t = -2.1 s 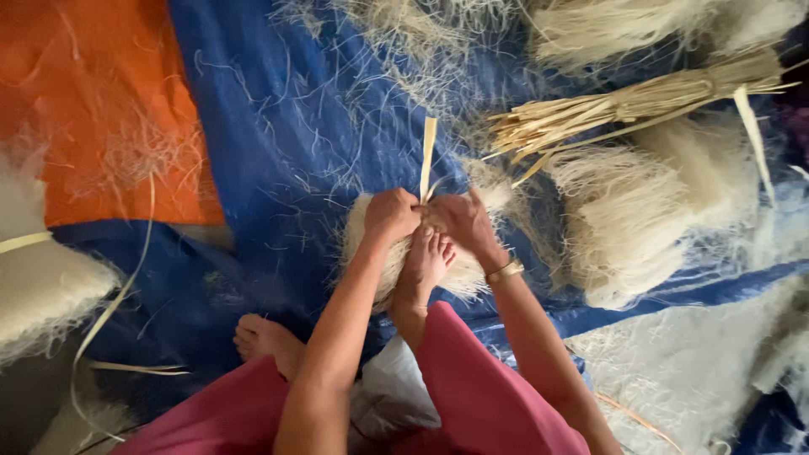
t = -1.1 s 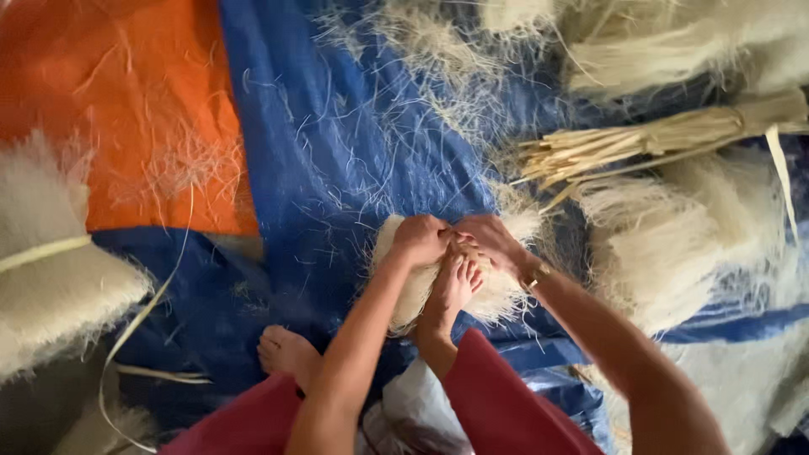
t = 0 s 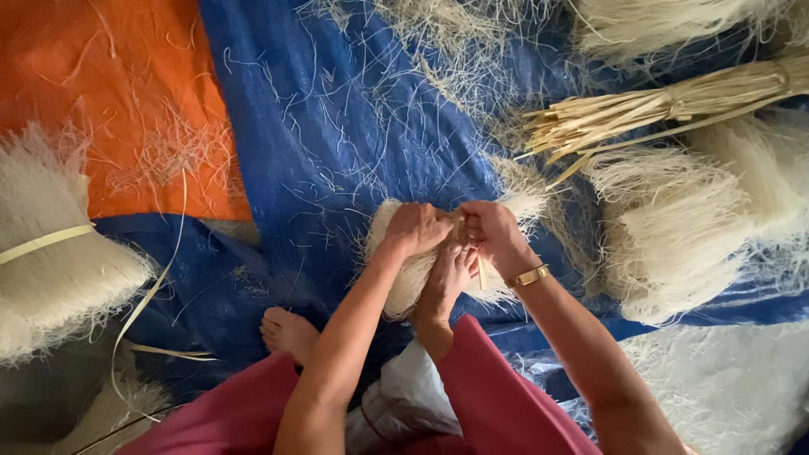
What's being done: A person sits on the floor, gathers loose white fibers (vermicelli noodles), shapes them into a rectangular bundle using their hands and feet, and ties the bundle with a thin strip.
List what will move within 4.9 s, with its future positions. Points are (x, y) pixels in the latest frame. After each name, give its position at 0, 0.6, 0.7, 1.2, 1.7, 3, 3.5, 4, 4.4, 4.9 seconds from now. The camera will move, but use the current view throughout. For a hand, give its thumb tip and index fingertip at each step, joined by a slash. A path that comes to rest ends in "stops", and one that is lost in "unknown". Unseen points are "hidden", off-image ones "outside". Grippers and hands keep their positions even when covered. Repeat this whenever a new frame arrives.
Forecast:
thin bamboo tying strip: (459, 227) (452, 219) (454, 224) (454, 220) (454, 219) (440, 222) (447, 225) (441, 229) stops
left hand: (447, 236)/(444, 240) (453, 240)/(446, 236) (455, 237)/(448, 235) (454, 248)/(450, 233) (447, 234)/(441, 236) (454, 241)/(439, 195) (456, 242)/(422, 186) (455, 246)/(430, 193) stops
right hand: (463, 215)/(461, 224) (459, 210)/(460, 220) (458, 214)/(464, 213) (479, 215)/(487, 224) (448, 215)/(457, 222) (452, 224)/(459, 228) (438, 227)/(435, 224) (454, 214)/(459, 228) (447, 234)/(445, 244) (446, 212)/(456, 226)

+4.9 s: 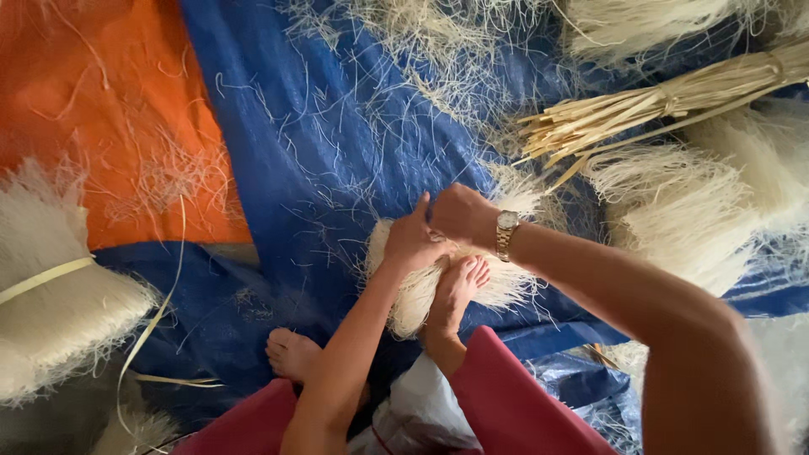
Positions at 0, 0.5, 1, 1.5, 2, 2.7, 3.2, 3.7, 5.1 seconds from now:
left hand: (456, 256)/(428, 202) (458, 256)/(422, 202) (454, 261)/(426, 212) (464, 256)/(425, 205) (457, 242)/(448, 236) (439, 221)/(442, 227) (450, 273)/(449, 261) (483, 284)/(477, 275) (478, 292)/(453, 257)
right hand: (445, 222)/(456, 236) (451, 248)/(458, 252) (434, 240)/(435, 235) (440, 236)/(441, 232) (448, 229)/(452, 223) (472, 244)/(460, 250) (474, 234)/(463, 237) (455, 246)/(447, 244) (453, 249)/(453, 255)

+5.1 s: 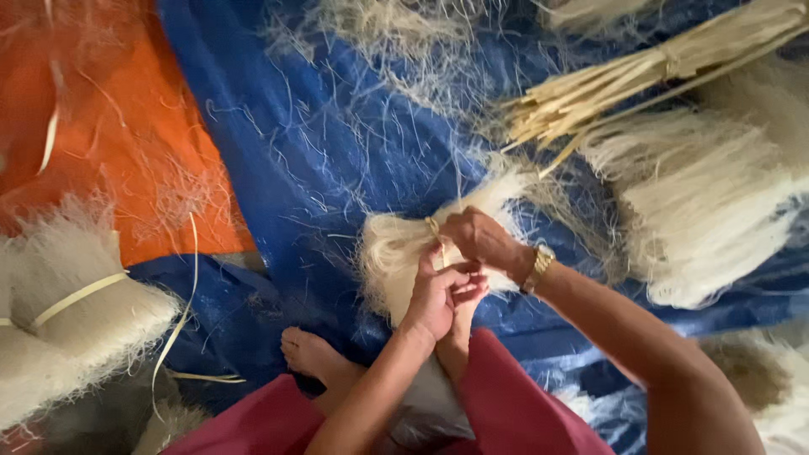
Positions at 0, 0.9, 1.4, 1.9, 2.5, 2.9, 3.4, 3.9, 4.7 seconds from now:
thin bamboo tying strip: (437, 236) (441, 255) (442, 256) (443, 256) (438, 250) (441, 253) (440, 251) (453, 230) (439, 252)
left hand: (467, 283)/(443, 249) (433, 244)/(439, 242) (431, 252)/(428, 248) (433, 250)/(432, 243) (430, 248)/(428, 235) (430, 249)/(427, 236) (435, 246)/(431, 240) (442, 244)/(436, 235) (429, 237)/(426, 237)
right hand: (446, 242)/(446, 248) (436, 241)/(431, 222) (434, 237)/(446, 231) (437, 233)/(439, 232) (431, 233)/(441, 233) (439, 246)/(441, 235) (441, 234)/(437, 229) (447, 238)/(437, 222) (442, 251)/(438, 221)

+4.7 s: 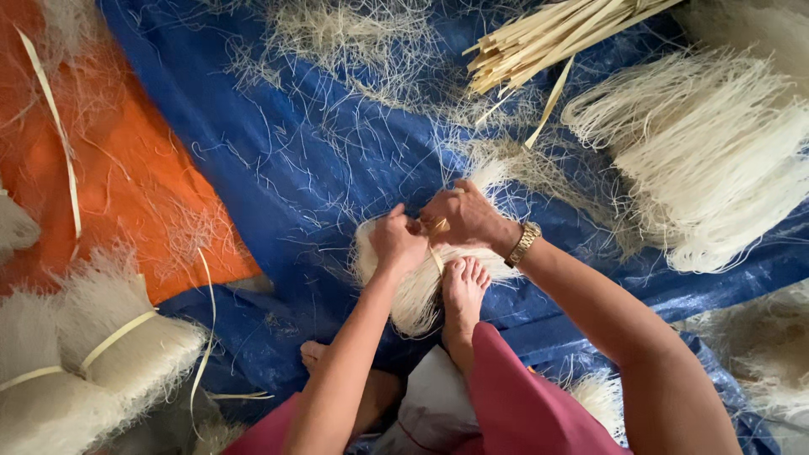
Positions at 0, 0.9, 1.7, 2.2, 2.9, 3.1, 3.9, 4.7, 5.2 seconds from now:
white vermicelli bundle: (431, 260) (431, 259) (428, 258) (427, 260) (429, 257) (433, 257) (395, 201) (414, 265) (421, 242)
thin bamboo tying strip: (434, 253) (433, 252) (428, 249) (434, 260) (431, 246) (434, 254) hidden (429, 283) (438, 252)
left hand: (421, 239)/(420, 240) (420, 243)/(422, 245) (409, 255)/(412, 261) (408, 239)/(414, 242) (421, 240)/(425, 235) (433, 259)/(418, 233) (392, 216)/(382, 172) (418, 293)/(402, 236) (430, 262)/(412, 220)
right hand: (434, 252)/(427, 223) (429, 243)/(424, 232) (423, 253)/(433, 242) (411, 245)/(429, 241) (428, 233)/(427, 228) (448, 213)/(445, 199) (426, 168)/(415, 146) (420, 214)/(388, 151) (429, 133)/(416, 98)

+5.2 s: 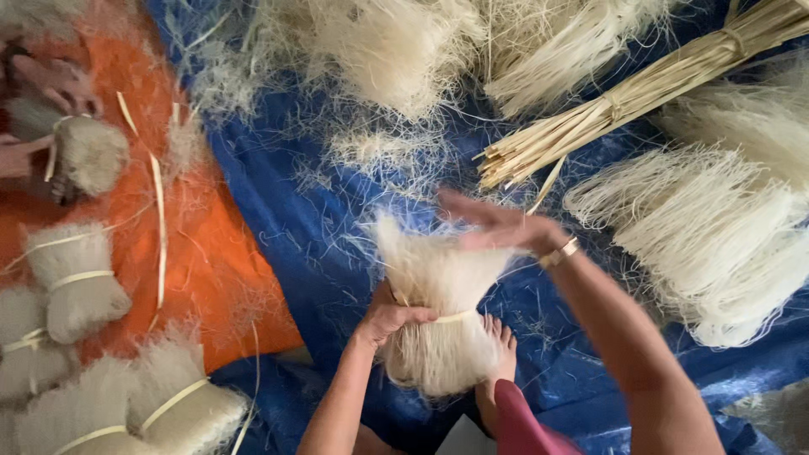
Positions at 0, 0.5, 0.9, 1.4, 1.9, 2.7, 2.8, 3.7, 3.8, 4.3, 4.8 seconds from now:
white vermicelli bundle: (437, 308) (449, 308) (449, 313) (453, 317) (424, 349) (435, 329) (428, 327) (427, 319) (424, 314) (437, 305) (419, 307)
thin bamboo tying strip: (453, 317) (459, 321) (461, 323) (464, 331) (429, 379) (448, 342) (443, 339) (441, 330) (442, 322) (438, 321) (435, 320)
left hand: (445, 326)/(430, 290) (458, 323)/(428, 284) (458, 327)/(437, 286) (452, 337)/(443, 290) (397, 383)/(406, 338) (438, 352)/(425, 307) (427, 349)/(412, 300) (443, 332)/(415, 299) (443, 325)/(415, 293) (457, 328)/(415, 279) (416, 334)/(400, 299)
right hand: (439, 218)/(430, 192) (453, 227)/(431, 183) (502, 188)/(485, 170) (429, 215)/(426, 205) (479, 252)/(449, 237) (451, 250)/(445, 248) (498, 203)/(488, 197) (482, 239)/(458, 214) (497, 213)/(488, 160) (447, 195)/(449, 191) (492, 183)/(467, 166)

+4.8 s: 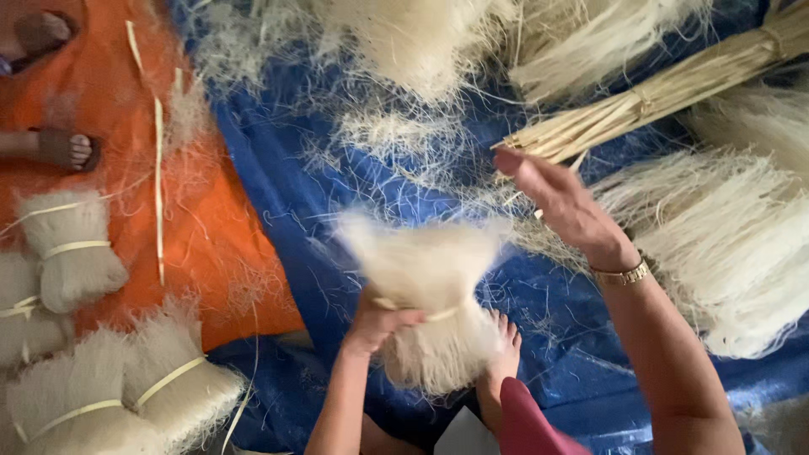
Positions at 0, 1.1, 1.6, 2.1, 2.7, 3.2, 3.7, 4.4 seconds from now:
white vermicelli bundle: (427, 301) (368, 240) (389, 241) (384, 237) (402, 244) (405, 244) (396, 241) (373, 200)
thin bamboo tying strip: (442, 315) (342, 232) (358, 240) (381, 228) (413, 241) (409, 234) (379, 233) (340, 201)
left hand: (423, 329)/(408, 291) (337, 262)/(361, 243) (353, 261)/(382, 238) (363, 268)/(386, 252) (399, 287)/(397, 290) (398, 274)/(404, 268) (374, 263)/(402, 239) (344, 245)/(371, 209)
right hand: (520, 179)/(491, 159) (514, 212)/(508, 189) (503, 187)/(518, 158) (501, 229)/(496, 188) (582, 239)/(581, 193) (528, 206)/(524, 173) (482, 245)/(494, 205) (458, 263)/(474, 225)

